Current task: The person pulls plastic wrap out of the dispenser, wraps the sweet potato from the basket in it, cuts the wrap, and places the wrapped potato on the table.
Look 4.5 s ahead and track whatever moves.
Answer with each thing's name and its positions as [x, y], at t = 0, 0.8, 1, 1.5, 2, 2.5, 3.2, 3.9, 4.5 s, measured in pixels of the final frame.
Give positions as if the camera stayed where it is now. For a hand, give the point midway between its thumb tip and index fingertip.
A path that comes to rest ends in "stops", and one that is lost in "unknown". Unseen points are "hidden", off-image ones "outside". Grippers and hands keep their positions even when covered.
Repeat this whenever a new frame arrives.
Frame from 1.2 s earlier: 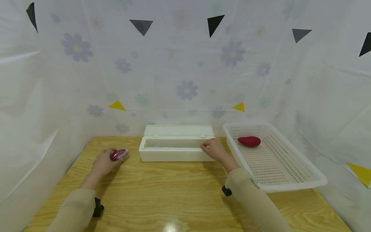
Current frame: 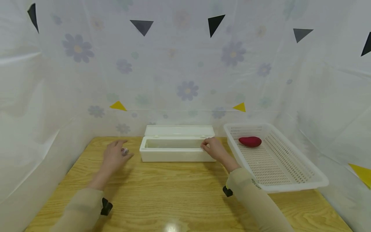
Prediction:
left hand: [132, 147] [160, 142] [163, 144] [161, 144] [160, 143] [158, 144] [155, 146] [154, 142] [152, 139]
right hand: [202, 147] [202, 146] [202, 146] [202, 145] [203, 146] [205, 145] [209, 145] [210, 141] [211, 138]

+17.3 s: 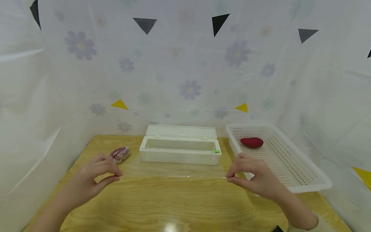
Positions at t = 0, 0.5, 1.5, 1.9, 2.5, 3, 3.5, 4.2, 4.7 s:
clear plastic wrap sheet: hidden [177, 174] [177, 180] [178, 187] [178, 185] [178, 184] [178, 185] stops

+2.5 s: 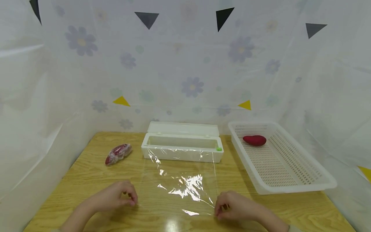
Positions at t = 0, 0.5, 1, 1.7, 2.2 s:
right hand: [219, 217] [218, 212] [223, 209] [239, 163] [246, 136]

